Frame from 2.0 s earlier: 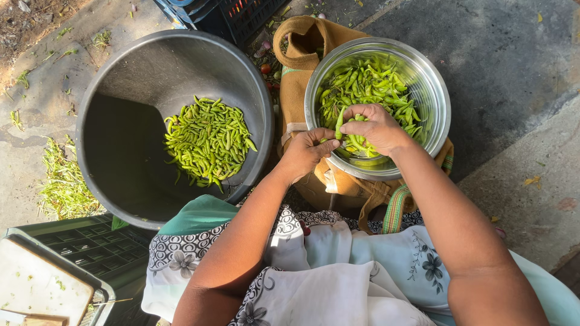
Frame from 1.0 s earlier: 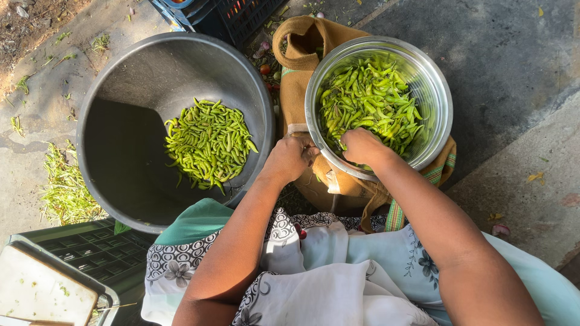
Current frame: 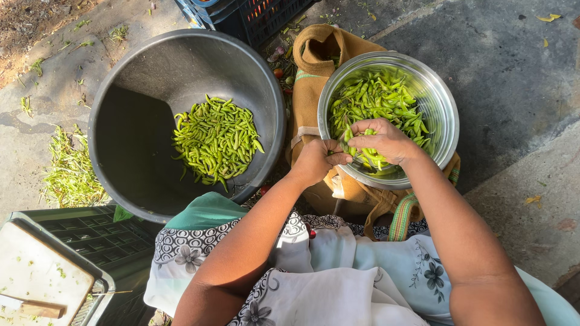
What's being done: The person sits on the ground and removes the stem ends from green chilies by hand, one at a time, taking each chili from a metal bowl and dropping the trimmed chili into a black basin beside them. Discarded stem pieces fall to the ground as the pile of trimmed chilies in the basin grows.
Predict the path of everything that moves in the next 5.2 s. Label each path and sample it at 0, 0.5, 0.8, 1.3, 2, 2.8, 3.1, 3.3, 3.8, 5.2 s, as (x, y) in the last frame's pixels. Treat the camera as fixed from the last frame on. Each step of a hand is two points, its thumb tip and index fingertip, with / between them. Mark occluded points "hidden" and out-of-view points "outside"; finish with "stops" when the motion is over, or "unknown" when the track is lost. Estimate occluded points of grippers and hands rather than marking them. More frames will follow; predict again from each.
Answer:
green chili: hidden hidden hidden hidden hidden (318, 139) (303, 123) hidden hidden hidden
left hand: (349, 158)/(344, 153) (333, 153)/(330, 150) (316, 173)/(313, 165) (232, 122)/(225, 119) (325, 151)/(322, 142) (318, 142)/(320, 147) (302, 125)/(310, 125) (319, 133)/(322, 135) (336, 145)/(335, 142) (333, 146)/(328, 141)
right hand: (352, 144)/(347, 141) (332, 153)/(335, 144) (320, 150)/(329, 134) (345, 124)/(345, 114) (358, 156)/(357, 151) (328, 148)/(334, 144) (353, 146)/(354, 141) (350, 153)/(346, 149) (337, 137)/(341, 136) (344, 150)/(344, 145)

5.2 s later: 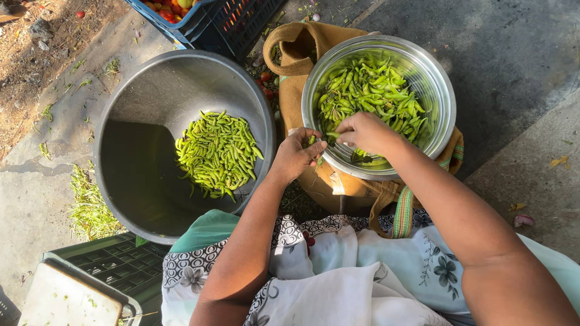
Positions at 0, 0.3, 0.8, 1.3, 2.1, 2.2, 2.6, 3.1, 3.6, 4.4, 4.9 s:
green chili: (333, 135) (315, 131) (306, 160) (246, 133) hidden hidden hidden hidden hidden hidden hidden
left hand: (324, 144)/(319, 140) (318, 134)/(317, 129) (307, 153)/(307, 157) (263, 131)/(243, 121) (316, 134)/(314, 126) (314, 136)/(312, 133) (296, 124)/(300, 127) (304, 126)/(308, 128) (323, 140)/(322, 126) (302, 133)/(308, 135) (300, 130)/(303, 122)
right hand: (338, 145)/(338, 139) (325, 132)/(322, 129) (316, 166)/(316, 164) (355, 137)/(359, 133) (323, 132)/(324, 126) (322, 133)/(322, 128) (321, 168)/(321, 168) (343, 152)/(347, 145) (331, 130)/(329, 131) (316, 135)/(316, 134) (311, 125)/(308, 118)

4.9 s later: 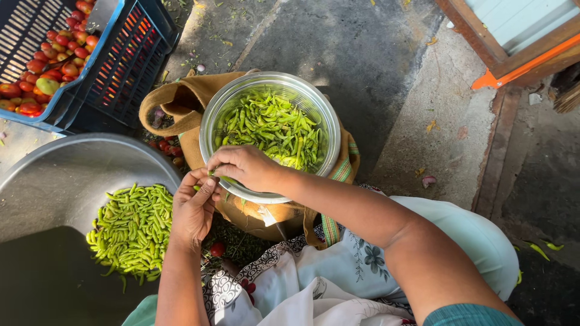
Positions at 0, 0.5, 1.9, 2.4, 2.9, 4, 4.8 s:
light green chili: hidden (232, 189) hidden (249, 193) (235, 214) hidden hidden
left hand: (209, 180)/(210, 172) (216, 184)/(220, 183) (254, 184)/(257, 182) (253, 203)/(248, 194) (236, 218)/(239, 212) (159, 229)/(153, 224) (121, 243)/(86, 239)
right hand: (216, 172)/(211, 168) (215, 175)/(215, 170) (233, 159)/(236, 156) (232, 165)/(233, 157) (215, 175)/(214, 176) outside (281, 163)/(277, 157)

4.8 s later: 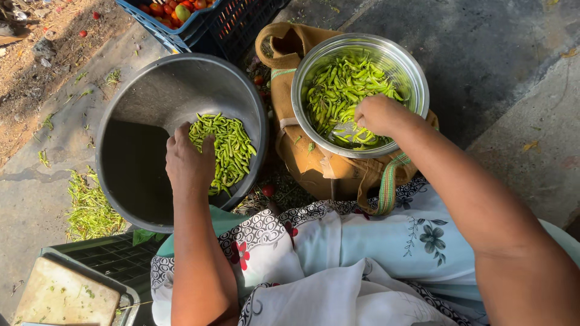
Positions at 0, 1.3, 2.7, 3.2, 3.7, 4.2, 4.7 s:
left hand: (211, 140)/(189, 127) (318, 126)/(321, 123) (308, 127)/(310, 121) (231, 124)/(214, 108) (289, 133)/(278, 117) (319, 132)/(315, 114) (272, 114)/(273, 112)
right hand: (357, 124)/(354, 119) (325, 125)/(321, 118) (320, 121)/(317, 120) (300, 160)/(297, 159) (338, 137)/(331, 135) (329, 128)/(329, 123) (339, 143)/(343, 135)

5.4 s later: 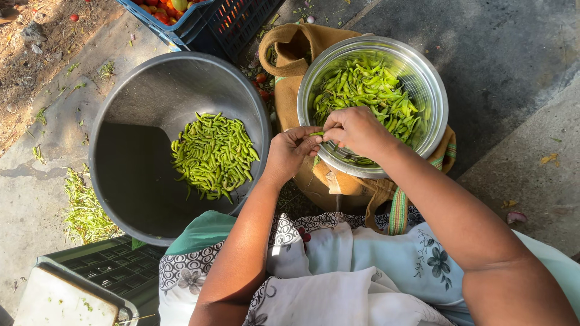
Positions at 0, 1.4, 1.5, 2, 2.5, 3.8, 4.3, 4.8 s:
green chili: hidden (310, 132) (307, 132) (269, 128) (296, 128) (290, 125) (290, 129) (308, 130)
left hand: (320, 139)/(321, 131) (303, 131)/(309, 144) (300, 129)/(305, 142) (263, 120)/(277, 117) (307, 127)/(312, 131) (300, 125)/(303, 130) (301, 130)/(304, 132) (323, 132)/(322, 129)
right hand: (327, 135)/(328, 132) (315, 126)/(320, 125) (315, 123)/(320, 123) (342, 128)/(341, 122) (354, 135)/(356, 129) (360, 150)/(354, 148) (347, 160)/(340, 153) (345, 132)/(347, 127)

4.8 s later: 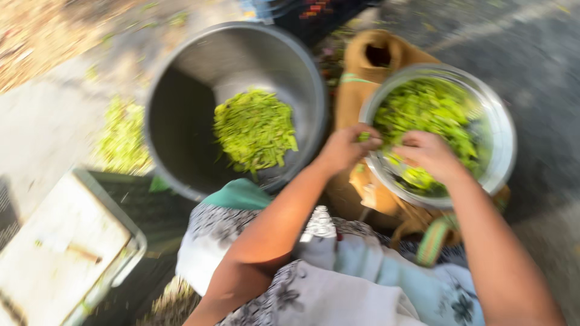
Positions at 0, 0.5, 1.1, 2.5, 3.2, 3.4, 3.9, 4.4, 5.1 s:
green chili: (363, 137) (380, 124) (361, 140) hidden hidden hidden hidden hidden hidden
left hand: (378, 143)/(376, 140) (395, 132)/(394, 124) (363, 106)/(376, 124) (333, 128)/(341, 128) (344, 125)/(354, 132) (356, 130)/(362, 133) (316, 111)/(313, 112) (353, 134)/(351, 112) (341, 124)/(339, 119)
right hand: (396, 151)/(399, 146) (393, 132)/(400, 129) (369, 139)/(366, 123) (339, 145)/(340, 137) (349, 146)/(349, 142) (372, 133)/(372, 130) (366, 161)/(364, 146) (392, 164)/(394, 161) (362, 176)/(356, 169)

